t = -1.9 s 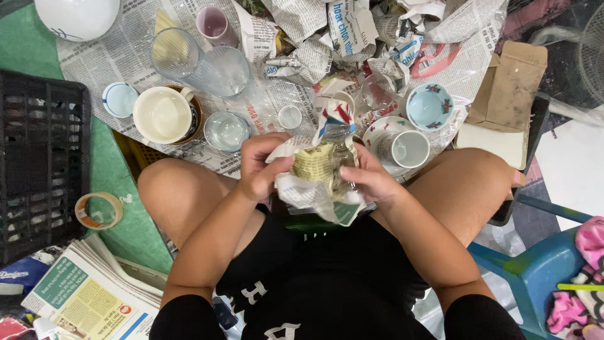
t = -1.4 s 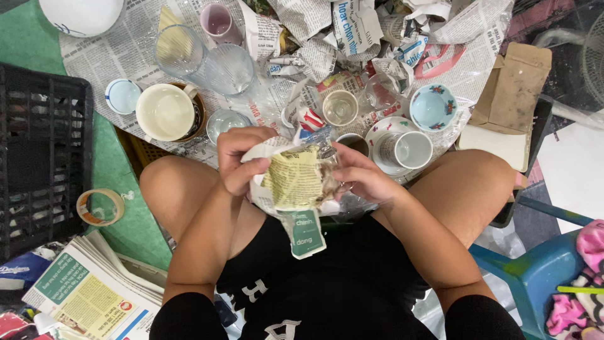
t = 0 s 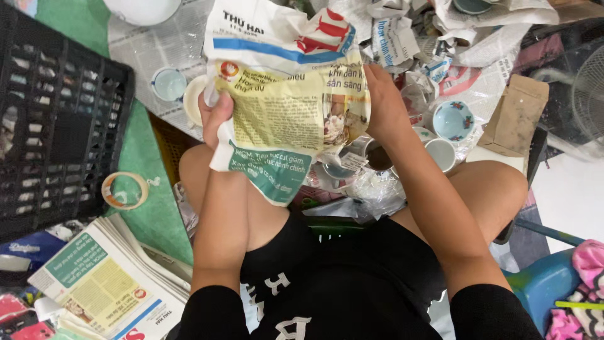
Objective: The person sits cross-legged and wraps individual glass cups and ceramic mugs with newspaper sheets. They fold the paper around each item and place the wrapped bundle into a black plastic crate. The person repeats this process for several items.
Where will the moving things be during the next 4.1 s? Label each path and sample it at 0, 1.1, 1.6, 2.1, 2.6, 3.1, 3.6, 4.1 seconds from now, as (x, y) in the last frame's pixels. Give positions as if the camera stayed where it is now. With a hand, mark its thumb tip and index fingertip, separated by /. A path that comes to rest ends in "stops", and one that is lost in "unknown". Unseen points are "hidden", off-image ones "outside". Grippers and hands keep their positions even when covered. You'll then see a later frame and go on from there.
newspaper sheet with yellow and green panels: (283, 104) (363, 82) (353, 118) (351, 138) (359, 136) (356, 143) (356, 141) (321, 126)
left hand: (223, 96)/(224, 75) (312, 103)/(313, 97) (327, 110)/(328, 95) (309, 105)/(322, 90) (318, 103)/(320, 93) (320, 101)/(319, 98) (310, 104)/(322, 93) (289, 98)/(293, 85)
right hand: (347, 106)/(351, 72) (415, 107)/(408, 84) (395, 124)/(403, 118) (385, 138)/(413, 89) (414, 107)/(414, 106) (403, 128)/(419, 129) (416, 112)/(419, 102) (364, 155)/(373, 110)

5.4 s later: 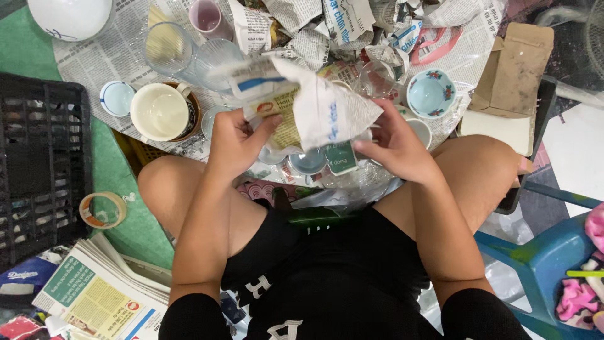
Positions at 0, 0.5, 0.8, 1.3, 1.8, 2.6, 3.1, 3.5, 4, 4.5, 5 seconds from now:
newspaper sheet with yellow and green panels: (304, 109) (297, 109) (309, 127) (313, 130) (320, 149) (322, 163) (315, 172) (315, 166) (323, 153) (327, 130) (326, 125)
left hand: (276, 121)/(277, 112) (275, 119)/(267, 114) (282, 135)/(280, 111) (279, 132)/(278, 123) (256, 132)/(277, 131) (279, 131)/(273, 108) (307, 149)/(301, 141) (292, 146)/(287, 144) (307, 150)/(294, 147) (303, 135)/(301, 126) (290, 127)/(295, 115)
right hand: (359, 139)/(362, 102) (371, 119)/(359, 131) (353, 138)/(370, 93) (364, 130)/(365, 117) (376, 117)/(378, 121) (365, 137)/(387, 110) (348, 142)/(346, 133) (361, 134)/(352, 125) (349, 143)/(382, 92) (347, 137)/(345, 129) (355, 129)/(357, 114)

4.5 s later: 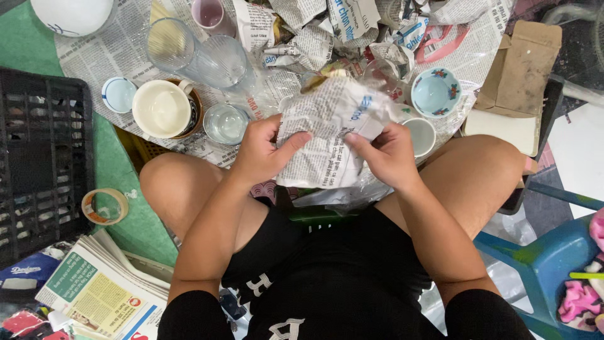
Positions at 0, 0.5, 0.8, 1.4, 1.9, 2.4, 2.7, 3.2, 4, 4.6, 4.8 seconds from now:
newspaper sheet with yellow and green panels: (330, 132) (330, 127) (331, 148) (327, 163) (325, 168) (322, 179) (331, 173) (328, 184) (332, 150) (329, 148) (324, 153)
left hand: (307, 137)/(304, 128) (293, 128)/(299, 116) (279, 131)/(295, 136) (312, 154)/(312, 138) (305, 152)/(306, 142) (323, 153)/(318, 145) (312, 157)/(309, 148) (321, 168)/(318, 155) (309, 141)/(315, 129) (298, 147)/(313, 148) (310, 140)/(313, 125)
right hand: (351, 139)/(349, 131) (359, 131)/(361, 117) (378, 135)/(370, 140) (345, 155)/(351, 136) (358, 136)/(349, 128) (341, 145)/(344, 137) (358, 137)/(362, 131) (348, 150)/(347, 139) (350, 136)/(348, 126) (353, 142)/(344, 137) (341, 144)/(340, 124)

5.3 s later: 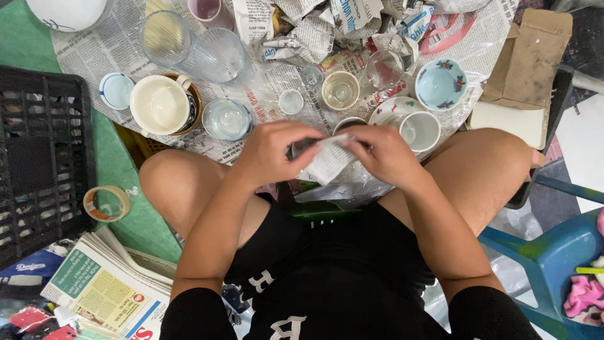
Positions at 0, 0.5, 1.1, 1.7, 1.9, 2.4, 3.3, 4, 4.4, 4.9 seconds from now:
newspaper sheet with yellow and green panels: (328, 159) (331, 134) (329, 139) (324, 136) (328, 140) (328, 144) (332, 135) (297, 124) (44, 154) outside
left hand: (319, 144)/(320, 137) (317, 132)/(318, 122) (304, 133)/(319, 133) (314, 128)/(316, 118) (317, 134)/(318, 125) (322, 136)/(325, 124) (318, 135)/(326, 118) (283, 132)/(271, 112) (54, 147)/(31, 134) outside
right hand: (343, 143)/(340, 137) (342, 135)/(341, 124) (346, 141)/(341, 134) (339, 135)/(336, 126) (341, 133)/(337, 125) (342, 131)/(337, 126) (349, 125)/(340, 119) (331, 152)/(345, 107) (257, 249)/(241, 208) (215, 282)/(191, 246)

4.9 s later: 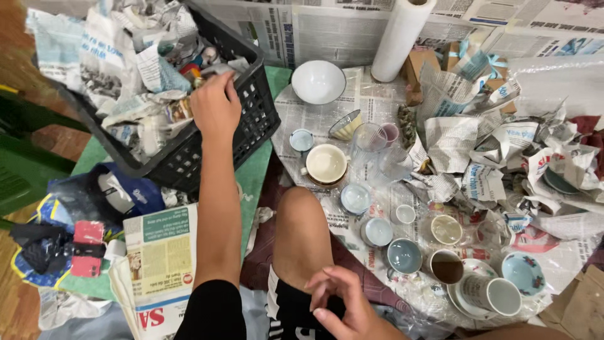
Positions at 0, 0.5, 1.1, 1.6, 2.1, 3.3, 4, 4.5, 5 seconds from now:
newspaper sheet with yellow and green panels: (219, 73) (235, 68) hidden hidden hidden hidden hidden hidden hidden
newspaper sheet with blue headline: (482, 182) (482, 182) (482, 182) (485, 149) (488, 150) (471, 158) (408, 202) (402, 224) (430, 213)
left hand: (229, 73)/(230, 67) (296, 103)/(292, 77) (452, 174)/(460, 165) (469, 173)/(483, 167) (486, 158)/(503, 160) (463, 155)/(464, 147) (406, 190)/(408, 190) (400, 219)/(410, 204) (402, 209)/(409, 201)
right hand: (318, 309)/(328, 268) (339, 295)/(347, 260) (434, 266)/(452, 248) (446, 259)/(467, 241) (448, 258)/(469, 238) (442, 256)/(470, 236) (425, 243)/(429, 232) (434, 245)/(419, 238) (461, 245)/(451, 229)

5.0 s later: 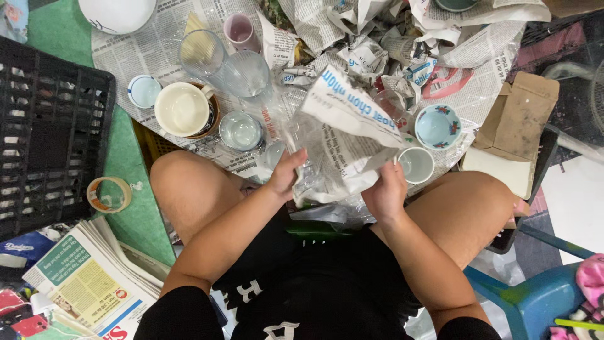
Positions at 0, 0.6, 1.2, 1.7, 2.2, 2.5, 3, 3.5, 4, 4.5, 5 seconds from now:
newspaper sheet with blue headline: (344, 137) (412, 125) (399, 122) (386, 128) (365, 139) (317, 198) (332, 207) (333, 179) (330, 171) (336, 176) (336, 155)
small clear glass cup: hidden (297, 166) (278, 122) (278, 125) (280, 134) (280, 130) (279, 122) (279, 122) hidden hidden hidden
left hand: (307, 149)/(320, 131) (301, 133)/(310, 115) (288, 135)/(288, 105) (280, 137)/(286, 113) (287, 139)/(291, 119) (256, 141)/(273, 112) (307, 150)/(306, 137) (314, 149)/(315, 144) (297, 137)/(299, 128) (276, 146)/(295, 150) (274, 137)/(293, 130)
right hand: (385, 158)/(373, 144) (475, 138)/(458, 113) (466, 136)/(448, 117) (454, 138)/(440, 119) (429, 141)/(418, 127) (368, 185)/(373, 163) (378, 149)/(377, 143) (388, 140)/(388, 124) (375, 153)/(375, 138) (392, 145)/(380, 142) (375, 154)/(393, 131)

